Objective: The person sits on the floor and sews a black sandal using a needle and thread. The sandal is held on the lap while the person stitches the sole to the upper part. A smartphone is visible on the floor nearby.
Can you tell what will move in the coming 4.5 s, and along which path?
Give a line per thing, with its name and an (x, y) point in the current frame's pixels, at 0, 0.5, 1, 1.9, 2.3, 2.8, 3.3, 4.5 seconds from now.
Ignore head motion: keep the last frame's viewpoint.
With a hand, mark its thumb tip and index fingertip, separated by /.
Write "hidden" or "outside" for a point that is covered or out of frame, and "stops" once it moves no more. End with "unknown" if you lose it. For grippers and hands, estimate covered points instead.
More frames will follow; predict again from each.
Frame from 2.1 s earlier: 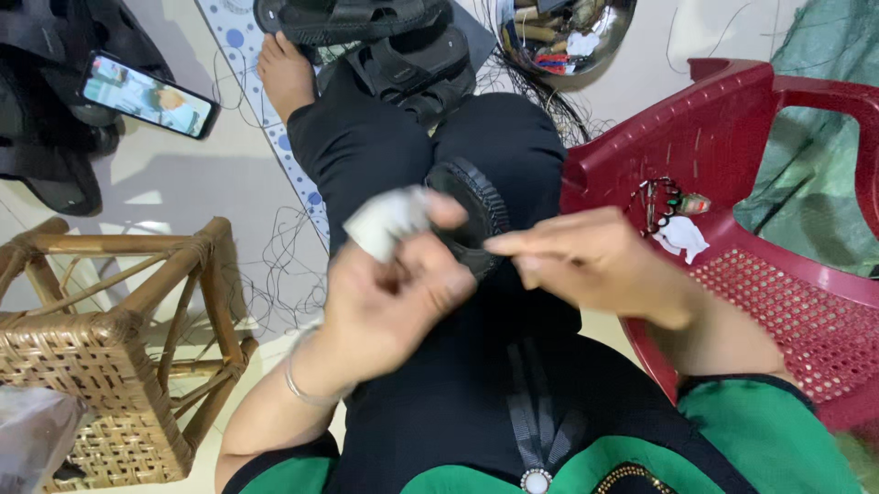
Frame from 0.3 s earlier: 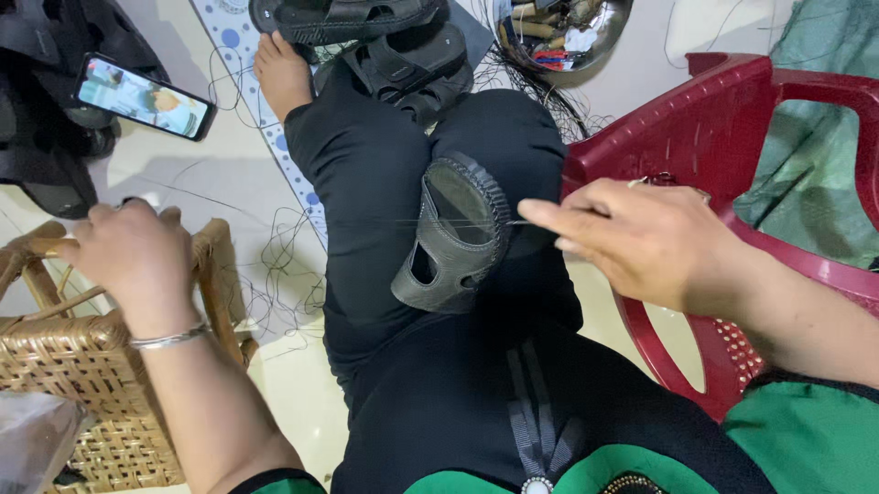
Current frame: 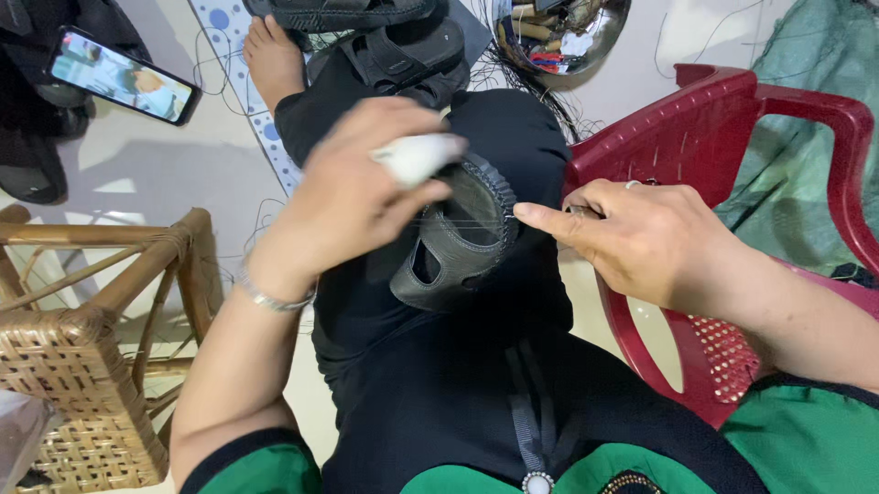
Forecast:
black sandal: (456, 236) (456, 236) (475, 205) (491, 227) (489, 220) (466, 221) (460, 226) (460, 226)
sewing awl needle with handle: (571, 213) (523, 206) (521, 214) (590, 209) (617, 187) (583, 181) (598, 179) (594, 195)
black sewing thread: (464, 221) (415, 220) (370, 219) (543, 216) (543, 204) (516, 209) (523, 182) hidden
left hand: (443, 189)/(449, 144) (492, 187)/(455, 174) (480, 240)/(462, 264) (481, 216)/(480, 172) (485, 201)/(485, 143) (462, 185)/(453, 170) (444, 224)/(446, 187) (435, 229)/(438, 198)
right hand: (579, 232)/(526, 211) (539, 216)/(535, 204) (531, 225)/(537, 208) (632, 220)/(572, 189) (571, 187)/(564, 201) (539, 180)/(560, 231) (602, 126)/(627, 128) (558, 218)/(541, 168)

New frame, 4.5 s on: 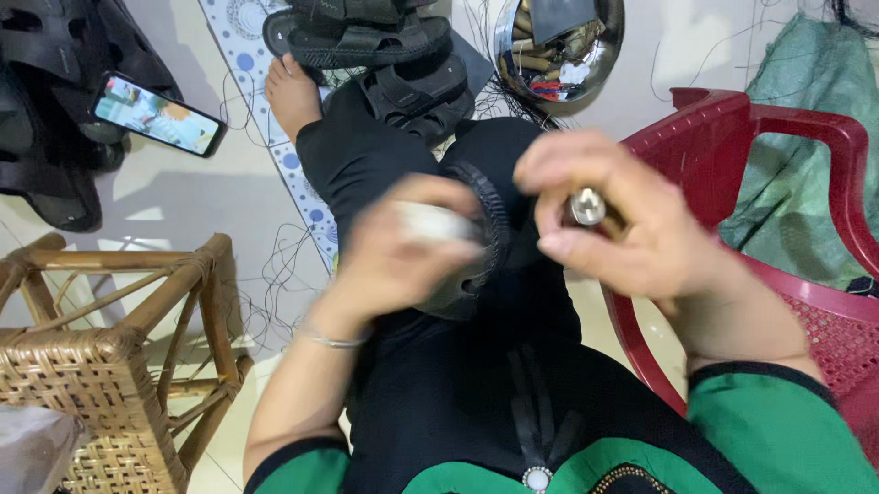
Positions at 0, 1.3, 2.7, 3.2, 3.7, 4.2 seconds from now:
sewing awl needle with handle: (585, 209) (489, 197) (590, 207) (582, 211) (555, 258) (568, 241)
black sewing thread: hidden hidden hidden (457, 204) (471, 224) (460, 215)
left hand: (443, 243)/(446, 215) (480, 188)/(469, 153) (492, 219)/(484, 154) (430, 195)/(426, 165) (414, 196)/(406, 169) (399, 178)/(401, 161)
right hand: (554, 230)/(537, 186) (511, 197)/(495, 180) (561, 180)/(546, 198) (578, 168)/(565, 195) (541, 233)/(511, 225) (541, 242)/(525, 257)

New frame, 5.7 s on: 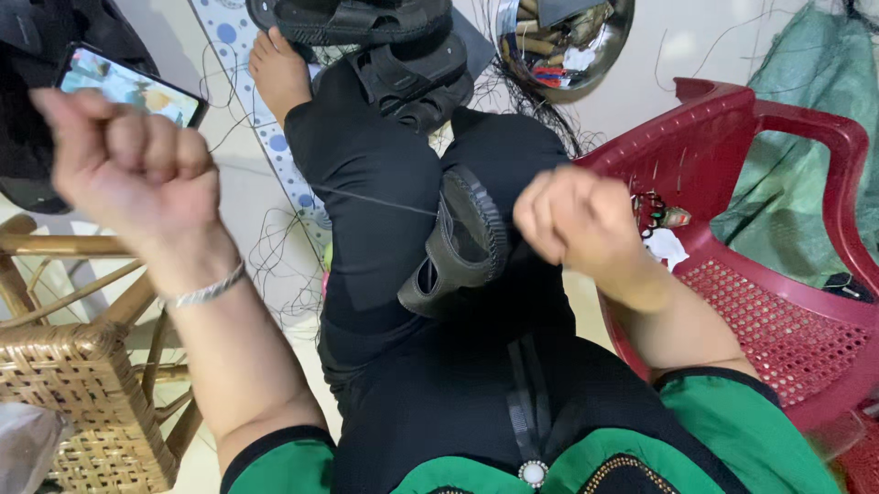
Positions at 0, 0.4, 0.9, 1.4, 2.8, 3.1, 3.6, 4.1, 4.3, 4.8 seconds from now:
black sandal: (459, 243) (459, 243) (459, 243) (478, 249) (474, 261) (478, 264) (478, 261) (482, 256) (503, 249) (487, 253)
sewing awl needle with handle: hidden (622, 201) (539, 213) (526, 202) (578, 201) (533, 212) (504, 210) (514, 211) (576, 206) (605, 200)
black sewing thread: (378, 202) (394, 212) (407, 221) hidden (468, 227) (471, 225) (477, 221) (482, 218) (498, 219) (543, 223)
left hand: (51, 115)/(106, 124) (520, 258)/(510, 208) (262, 173)/(251, 170) (517, 244)/(478, 166) (420, 196)/(403, 157) (509, 247)/(472, 170) (503, 239)/(469, 190) (474, 225)/(482, 205) (497, 233)/(499, 184) (470, 209)/(482, 175)
right hand: (557, 203)/(539, 237) (572, 211)/(563, 176) (575, 223)/(524, 202) (562, 211)/(545, 191) (605, 224)/(571, 198) (578, 211)/(520, 204) (526, 211)/(540, 201) (525, 215)/(530, 196) (607, 217)/(546, 189) (570, 191)/(568, 229)

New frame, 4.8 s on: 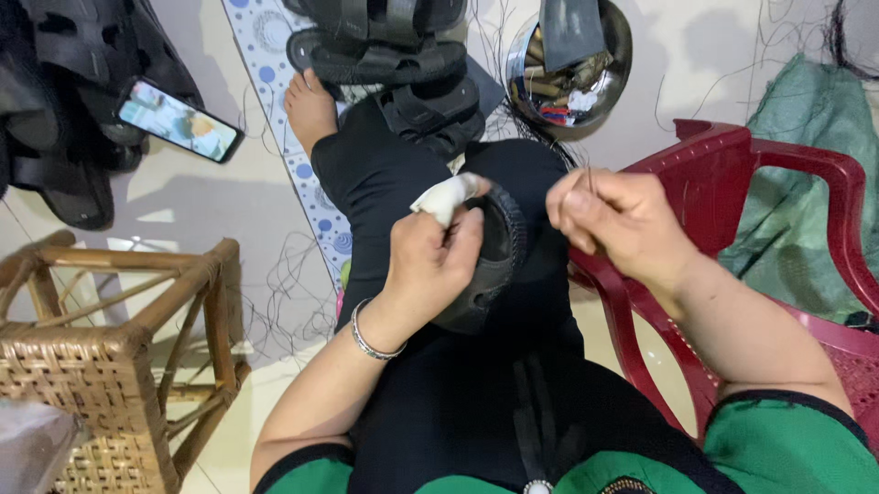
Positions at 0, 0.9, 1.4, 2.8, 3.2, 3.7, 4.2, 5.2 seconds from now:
black sandal: (489, 258) (469, 253) (469, 253) (484, 254) (489, 259) (500, 282) (503, 278) (489, 258)
sewing awl needle with handle: (593, 206) (574, 211) (563, 213) (548, 287) (559, 287) (574, 287) (566, 280) (528, 293)
black sewing thread: (538, 226) (543, 224) (387, 186) hidden hidden (455, 312) (455, 312) (493, 294)
left hand: (473, 216)/(484, 185) (427, 277)/(395, 288) (226, 116)/(265, 112) (193, 341)/(214, 355) (333, 273)/(320, 255) (517, 279)/(522, 241) (525, 271)/(521, 235) (498, 299)/(509, 283)

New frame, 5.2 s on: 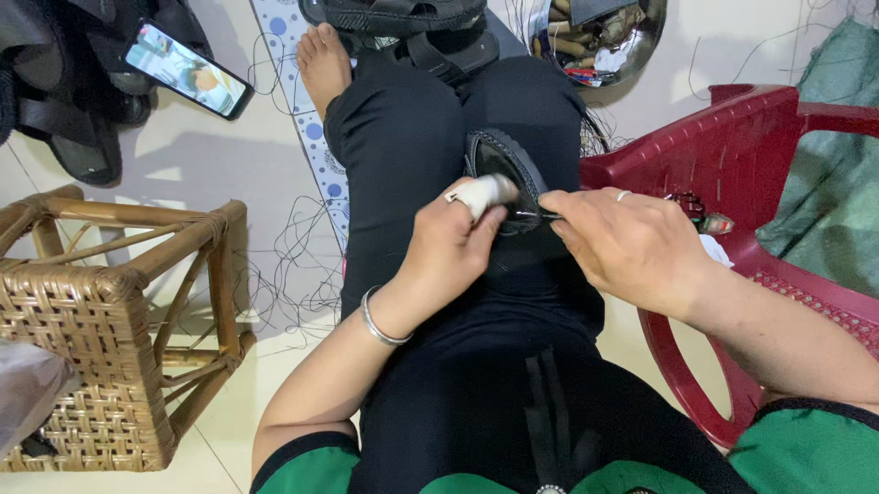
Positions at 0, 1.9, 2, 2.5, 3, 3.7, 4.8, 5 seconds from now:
sewing awl needle with handle: (547, 215) (831, 170) (868, 175) (629, 233) (598, 249) (590, 208) (601, 208) (610, 203)
black sewing thread: (505, 220) (550, 220) (456, 261) (396, 185) (399, 187) (414, 195) (425, 211) (393, 209)
left hand: (511, 222)/(525, 202) (437, 259)/(430, 255) (434, 286)/(427, 294) (160, 121)/(211, 107) (207, 120)/(257, 118) (242, 98)/(291, 109) (358, 177)/(311, 141) (533, 232)/(503, 145)
right hand: (561, 219)/(552, 198) outside outside (584, 233)/(562, 251) (550, 248)/(543, 244) (551, 211)/(550, 228) (608, 232)/(560, 199) (602, 245)/(566, 200)

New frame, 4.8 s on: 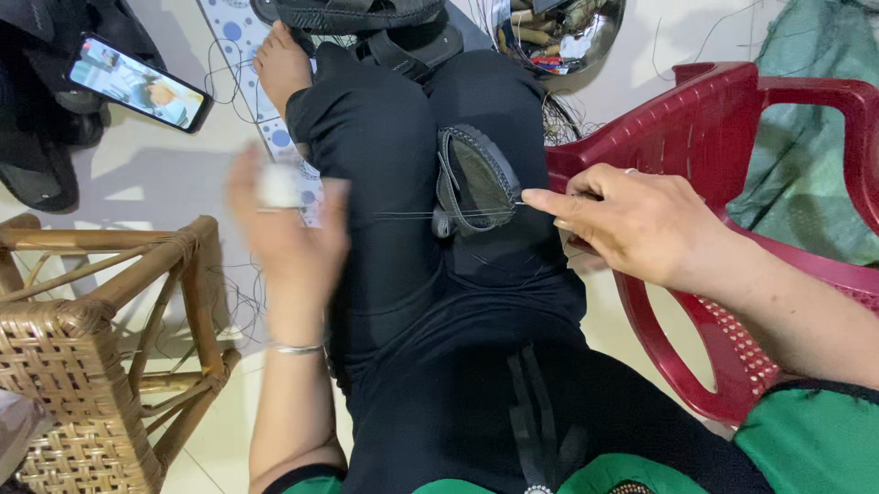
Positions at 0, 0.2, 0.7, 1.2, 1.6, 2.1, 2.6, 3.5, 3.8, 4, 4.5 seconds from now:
black sandal: (475, 181) (488, 177) (493, 179) (482, 168) (476, 178) (484, 181) (485, 190) (472, 181) stops
sewing awl needle with handle: (574, 200) (582, 195) (563, 190) (518, 200) (527, 198) (606, 204) (596, 257) outside (568, 225) (578, 217) (616, 185)
black sewing thread: (398, 215) (365, 216) (365, 216) (365, 216) (373, 227) (543, 206) (375, 244) (446, 249) (356, 170) (362, 194) (354, 193)
left hand: (326, 187)/(272, 153) (507, 230)/(470, 145) (520, 215)/(489, 133) (507, 225)/(481, 168) (510, 243)/(501, 236) (493, 215)/(495, 167) (472, 206)/(477, 175) (421, 283)/(412, 303) (239, 175)/(289, 155) (131, 132)/(193, 165) (448, 245)/(446, 206)
right hand: (582, 223)/(533, 194) (578, 237)/(538, 195) (564, 245)/(531, 184) (529, 206)/(538, 193) (536, 208)/(526, 179) (649, 221)/(586, 187) (569, 218)/(579, 256) (862, 16)/(868, 14) (532, 231)/(512, 195) (558, 199)/(537, 238) (570, 221)/(563, 170)

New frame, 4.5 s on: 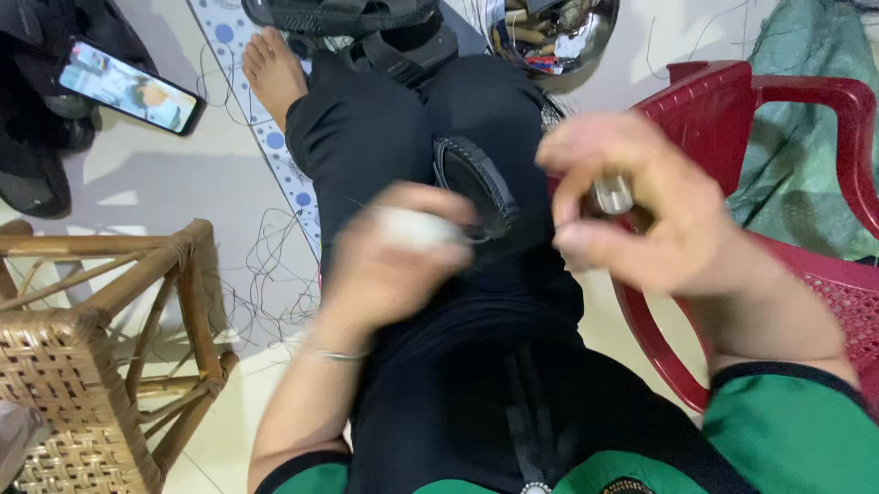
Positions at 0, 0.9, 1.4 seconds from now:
black sandal: (472, 187) (496, 190) (489, 195)
sewing awl needle with handle: (611, 196) (585, 200) (501, 207)
black sewing thread: (350, 202) (361, 231) (361, 231)
left hand: (445, 253)/(443, 214) (526, 229)/(487, 155) (518, 225)/(480, 151)
right hand: (566, 231)/(559, 181) (567, 240)/(537, 199) (558, 226)/(537, 194)

